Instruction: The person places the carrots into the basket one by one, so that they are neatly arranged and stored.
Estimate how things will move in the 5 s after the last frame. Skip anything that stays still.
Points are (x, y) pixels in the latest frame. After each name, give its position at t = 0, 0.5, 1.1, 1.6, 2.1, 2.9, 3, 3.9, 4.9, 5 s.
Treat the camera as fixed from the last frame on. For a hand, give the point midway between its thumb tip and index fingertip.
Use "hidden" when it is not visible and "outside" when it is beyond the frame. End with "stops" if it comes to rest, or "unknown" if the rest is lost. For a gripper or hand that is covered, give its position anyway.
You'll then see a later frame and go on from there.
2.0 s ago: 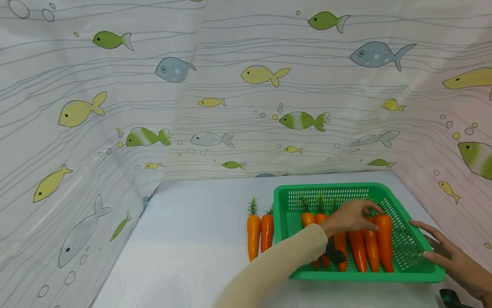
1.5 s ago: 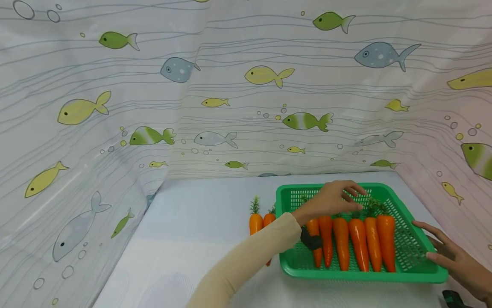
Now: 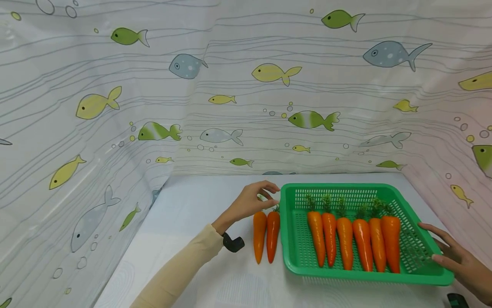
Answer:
light orange carrot: (259, 234) (259, 234) (259, 234) (259, 235) (257, 235) (254, 227) (254, 226) (264, 215) (289, 208) (293, 207)
left hand: (274, 198) (262, 207) (259, 219) (260, 221) (258, 220) (253, 211) (254, 210) (262, 197) (286, 188) (290, 188)

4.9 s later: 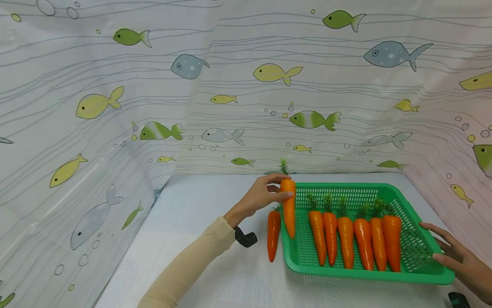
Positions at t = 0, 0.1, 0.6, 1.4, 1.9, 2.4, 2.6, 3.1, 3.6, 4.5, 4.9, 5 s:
light orange carrot: (289, 206) (293, 205) (312, 205) (347, 216) (365, 226) (376, 237) stops
left hand: (287, 188) (290, 187) (311, 186) (348, 198) (367, 209) (377, 219) (378, 222) (378, 223) (366, 211) (320, 201) (292, 194) (288, 194)

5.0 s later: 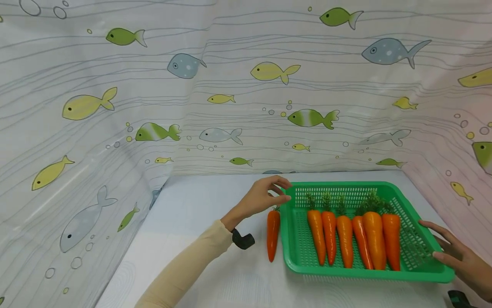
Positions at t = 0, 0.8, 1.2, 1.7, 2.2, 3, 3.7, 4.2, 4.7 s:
dark orange carrot: (273, 234) (273, 234) (273, 234) (272, 234) (271, 236) (267, 235) (262, 223) (266, 219) (271, 216)
left hand: (286, 193) (266, 210) (268, 216) (276, 220) (274, 222) (267, 220) (261, 207) (264, 203) (270, 201)

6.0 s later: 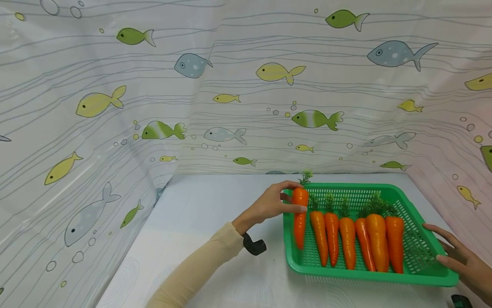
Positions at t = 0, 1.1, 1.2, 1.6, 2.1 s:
dark orange carrot: (300, 216) (333, 223) (337, 223) (348, 226) (360, 236)
left hand: (301, 200) (334, 207) (338, 208) (349, 210) (361, 220)

